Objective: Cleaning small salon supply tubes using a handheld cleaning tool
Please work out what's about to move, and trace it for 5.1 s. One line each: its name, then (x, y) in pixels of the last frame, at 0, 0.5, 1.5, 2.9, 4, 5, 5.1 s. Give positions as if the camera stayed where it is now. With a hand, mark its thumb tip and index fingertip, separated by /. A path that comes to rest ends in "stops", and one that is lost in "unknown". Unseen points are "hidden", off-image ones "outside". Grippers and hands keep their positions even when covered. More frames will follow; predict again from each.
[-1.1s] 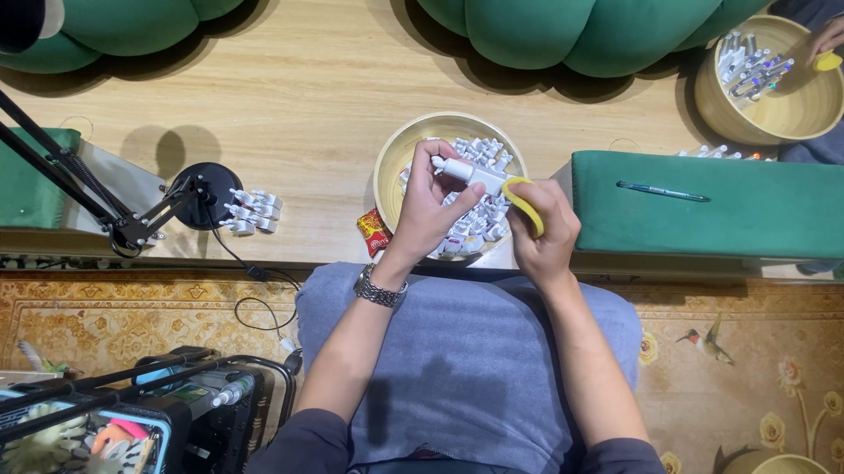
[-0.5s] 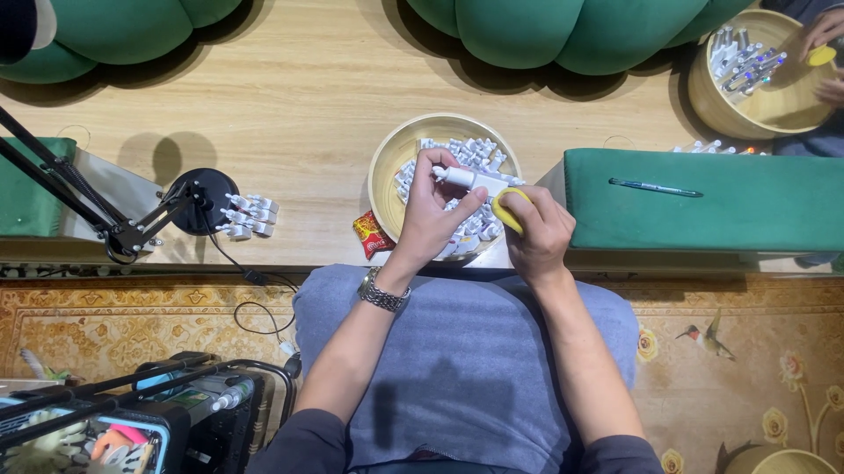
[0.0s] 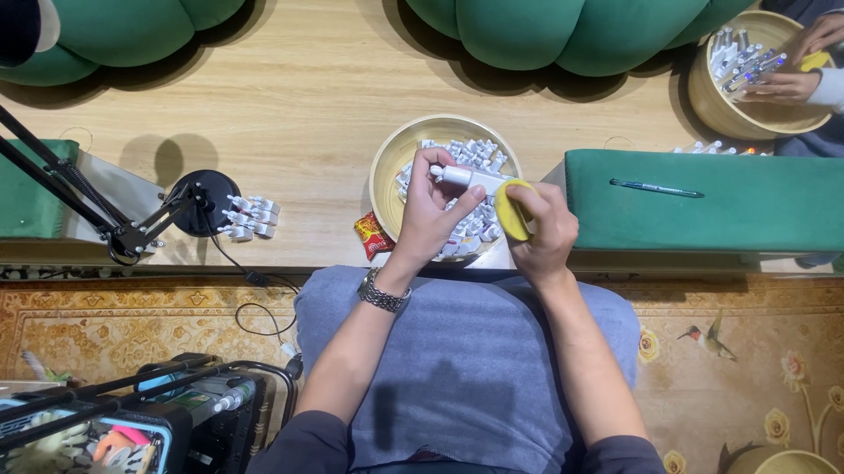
small white tube bottle: (470, 178) (469, 171) (470, 163) (479, 181) (492, 173) (486, 176) (485, 181)
round yellow sponge: (512, 209) (513, 207) (514, 185) (511, 195) stops
left hand: (480, 188)/(448, 164) (478, 184)/(445, 157) (478, 182)/(464, 146) (484, 193)/(494, 150) (474, 182)/(479, 167) (467, 178)/(480, 176) (468, 177)/(483, 179)

